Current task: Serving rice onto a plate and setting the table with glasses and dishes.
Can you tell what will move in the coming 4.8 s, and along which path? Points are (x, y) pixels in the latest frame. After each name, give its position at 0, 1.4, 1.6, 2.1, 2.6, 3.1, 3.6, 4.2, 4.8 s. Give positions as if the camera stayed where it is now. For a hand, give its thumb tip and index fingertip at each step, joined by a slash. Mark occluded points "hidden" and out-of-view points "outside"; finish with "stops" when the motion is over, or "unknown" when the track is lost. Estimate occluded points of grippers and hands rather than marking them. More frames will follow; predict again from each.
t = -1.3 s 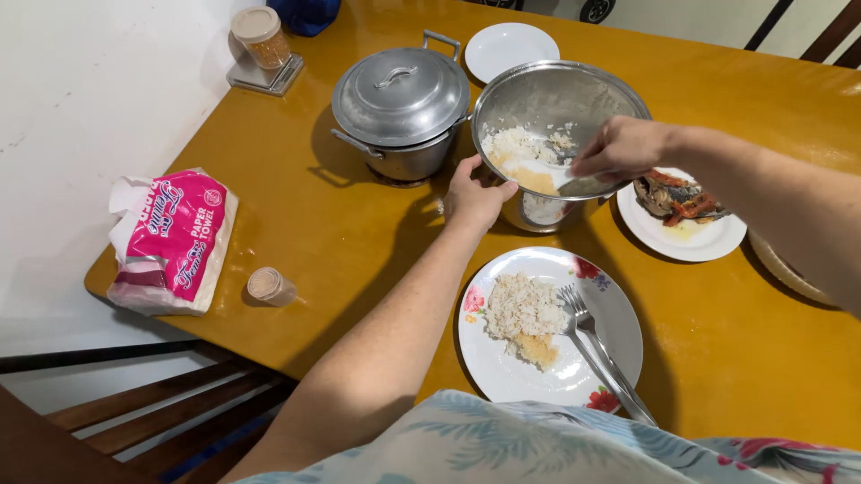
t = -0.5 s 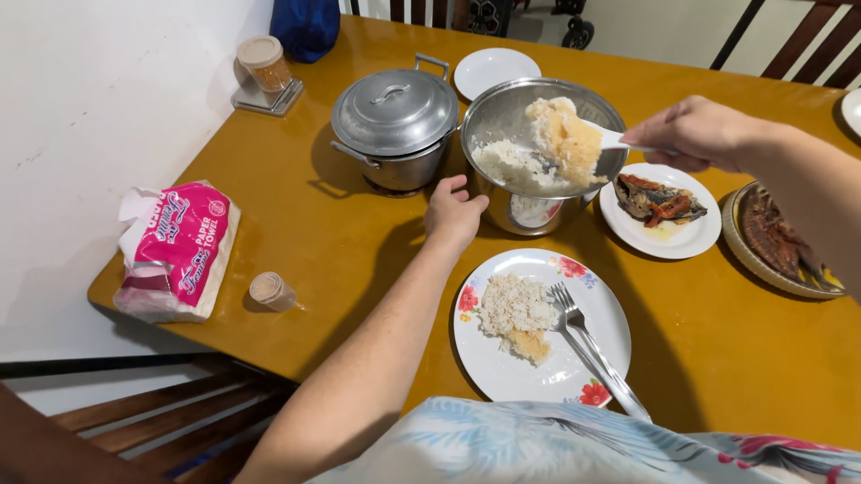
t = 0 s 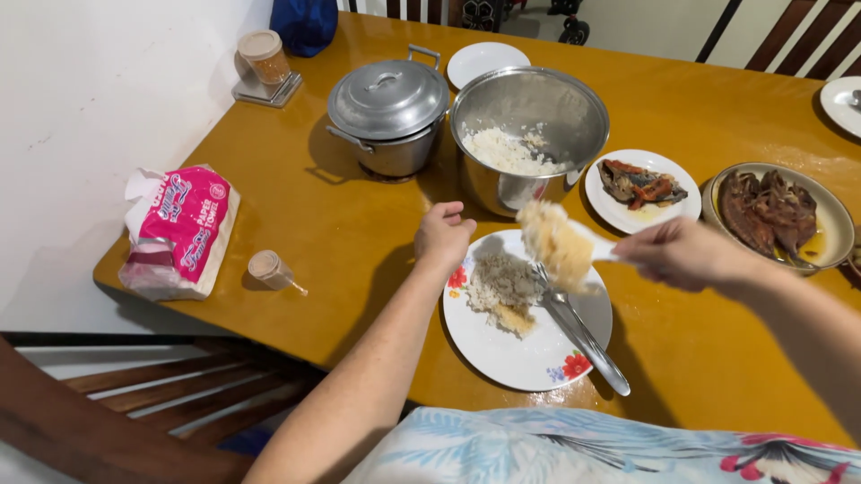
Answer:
steel rice pot: (529, 137) (526, 120) (526, 119) (527, 119) (528, 123) stops
white rice paddle: (587, 246) (561, 109) (561, 131) (568, 137) (566, 149) (567, 152) (552, 134) (566, 161) (529, 127)
left hand: (471, 223)/(457, 207) (477, 148)/(448, 151) (482, 151)/(477, 153) (485, 157)/(466, 142) (490, 162)/(474, 138) (490, 165)/(478, 144) (491, 163)/(475, 139) (494, 163)/(477, 137) (494, 163)/(469, 138)
right hand: (621, 254)/(613, 261) (584, 93)/(587, 88) (573, 104)/(578, 107) (563, 119)/(566, 122) (572, 142)/(586, 135) (574, 136)/(595, 133) (566, 121)/(571, 124) (566, 157)/(559, 161) (560, 102)/(572, 102)

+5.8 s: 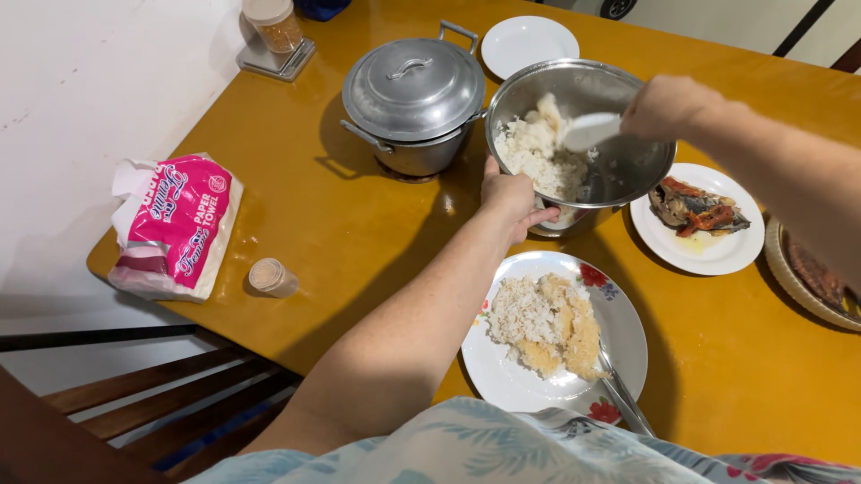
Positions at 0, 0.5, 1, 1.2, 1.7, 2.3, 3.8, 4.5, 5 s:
white rice paddle: (597, 129) (579, 135) (563, 124) (573, 111) (634, 176) (588, 346) stops
left hand: (527, 184)/(509, 144) (527, 186)/(501, 142) (527, 181)/(504, 142) (525, 176)/(496, 151) (525, 206)/(504, 185) (568, 354)/(554, 345) (541, 327)/(538, 330) (550, 343)/(542, 342) (554, 348)/(549, 338)
right hand: (625, 123)/(623, 117) (595, 145)/(595, 135) (579, 135)/(581, 139) (591, 128)/(592, 130) (668, 208)/(653, 199) (611, 375)/(605, 344) (615, 379)/(602, 356) (627, 391)/(623, 362) (616, 384)/(617, 358)

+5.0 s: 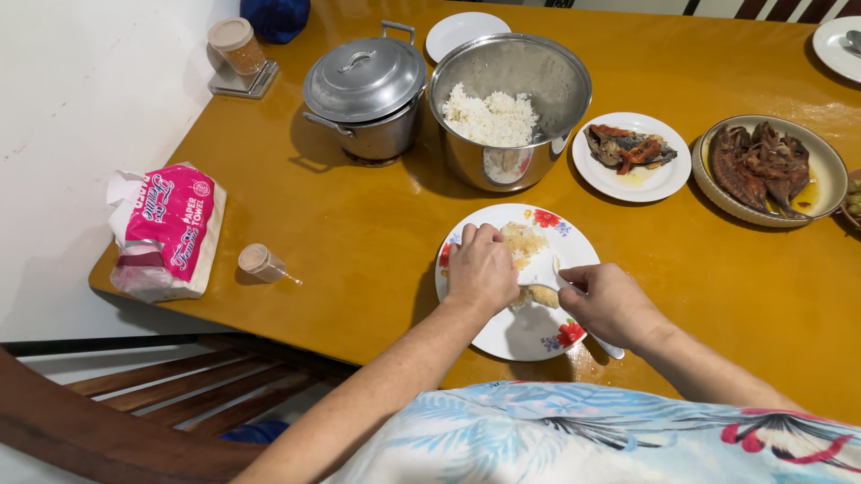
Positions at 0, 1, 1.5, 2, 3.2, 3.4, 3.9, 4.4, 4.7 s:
white rice paddle: (543, 272) (545, 268) (538, 268) (536, 272) (539, 231) (540, 233) (540, 233) (590, 228) (575, 257)
left hand: (509, 274)/(504, 267) (499, 262)/(494, 266) (505, 275)/(500, 263) (504, 267)/(499, 271) (418, 240)/(425, 245) (426, 259)/(433, 247) (407, 267)/(428, 264) (472, 239)/(468, 240) (518, 240)/(515, 242)
right hand: (565, 293)/(567, 277) (569, 294)/(570, 277) (554, 295)/(557, 273) (551, 299)/(553, 281) (567, 272)/(568, 242) (567, 271)/(569, 241) (565, 274)/(570, 245) (615, 266)/(621, 243) (603, 290)/(607, 266)

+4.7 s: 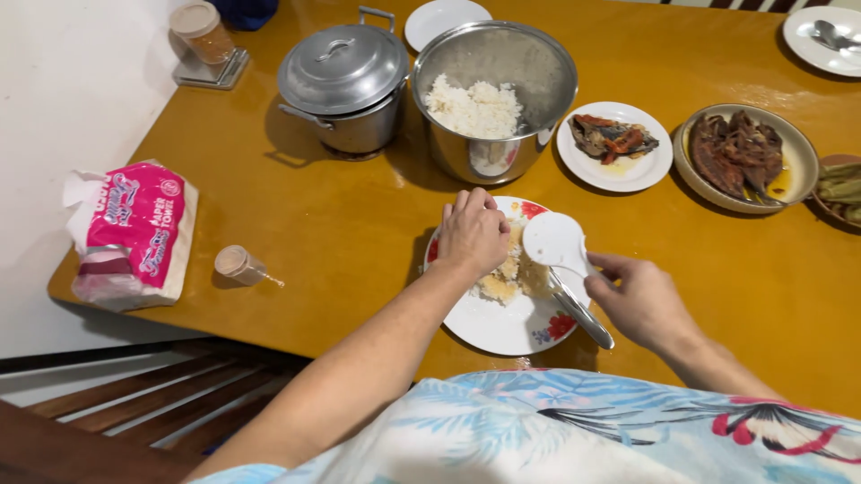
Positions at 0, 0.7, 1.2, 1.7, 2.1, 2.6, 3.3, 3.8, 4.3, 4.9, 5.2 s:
white rice paddle: (562, 249) (558, 255) (573, 253) (547, 260) (533, 260) (534, 262) (532, 261) (535, 258) (539, 257) (535, 255) (531, 254)
left hand: (505, 233)/(502, 236) (499, 244)/(498, 224) (489, 236)/(490, 227) (498, 265)/(494, 238) (491, 254)/(487, 237) (494, 245)/(487, 245) (487, 238)/(479, 238) (483, 224)/(481, 229) (487, 240)/(485, 241) (488, 233)/(485, 237) (488, 229)/(482, 231)
right hand: (591, 281)/(593, 257) (582, 284)/(584, 262) (599, 282)/(601, 263) (574, 290)/(575, 266) (558, 292)/(555, 271) (560, 297)/(553, 276) (556, 296)/(551, 277) (560, 293)/(554, 273) (561, 293)/(558, 269) (555, 293)/(552, 265) (553, 293)/(550, 266)

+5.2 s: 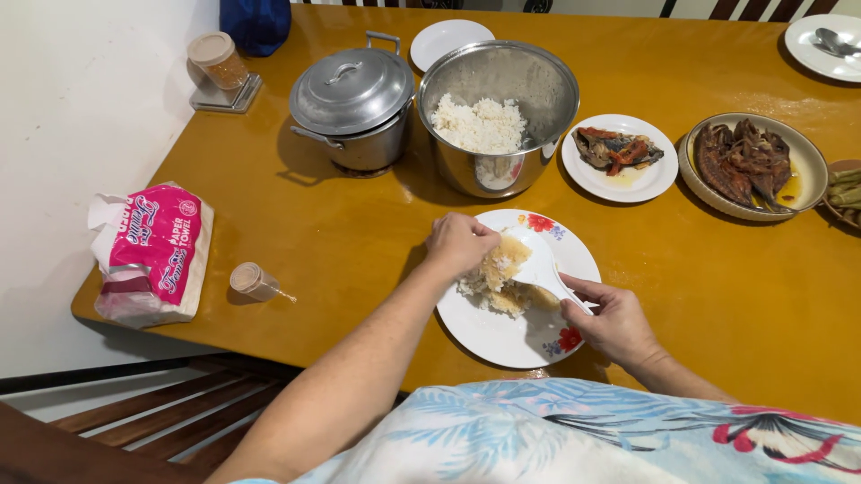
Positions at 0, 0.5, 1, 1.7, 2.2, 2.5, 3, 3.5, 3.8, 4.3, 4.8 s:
white rice paddle: (540, 266) (543, 264) (540, 262) (550, 263) (566, 258) (579, 242) (561, 106) (477, 135) (500, 96) (488, 107) (493, 122)
left hand: (496, 243)/(490, 244) (492, 243)/(486, 246) (489, 239)/(482, 235) (470, 225)/(470, 226) (437, 246)/(437, 245) (427, 242)/(436, 237) (427, 234)/(426, 223) (449, 142)/(425, 147) (454, 139)/(443, 129) stops
right hand: (563, 305)/(559, 278) (566, 303)/(562, 277) (564, 304)/(561, 274) (571, 297)/(569, 276) (594, 295)/(590, 269) (613, 281)/(609, 251) (599, 146)/(589, 132) (519, 117)/(495, 131) (534, 87)/(512, 90) (528, 106)/(504, 103) (538, 109)/(510, 113)

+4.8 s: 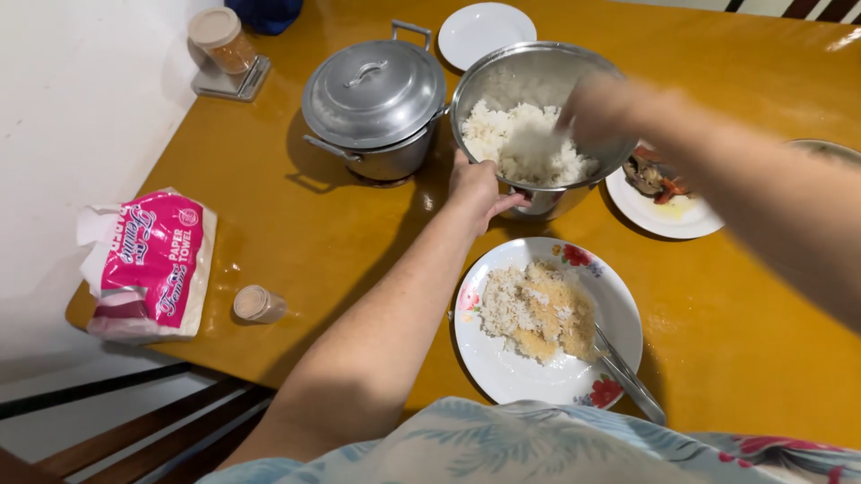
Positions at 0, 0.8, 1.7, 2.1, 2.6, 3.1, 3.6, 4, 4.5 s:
white rice paddle: (540, 142) (570, 159) stops
floral dinner plate with rice: (548, 324) (546, 330) (547, 329) (549, 331) (593, 340) (739, 383) outside outside outside
metal spoon and fork: (622, 371) (628, 377) (632, 338) (642, 323) (670, 365) (823, 421) outside outside outside
left hand: (493, 166)/(484, 142) (473, 290)/(453, 269) (469, 308)/(460, 292) (467, 312)/(468, 296) (503, 324)/(512, 294) (647, 347)/(657, 325) (765, 374)/(772, 359) (772, 391)/(780, 362) outside
right hand: (596, 133)/(559, 132) (615, 368)/(634, 352) (660, 378)/(668, 372) (660, 371)/(667, 376) (688, 384)/(690, 390) (855, 455)/(848, 452) outside outside outside

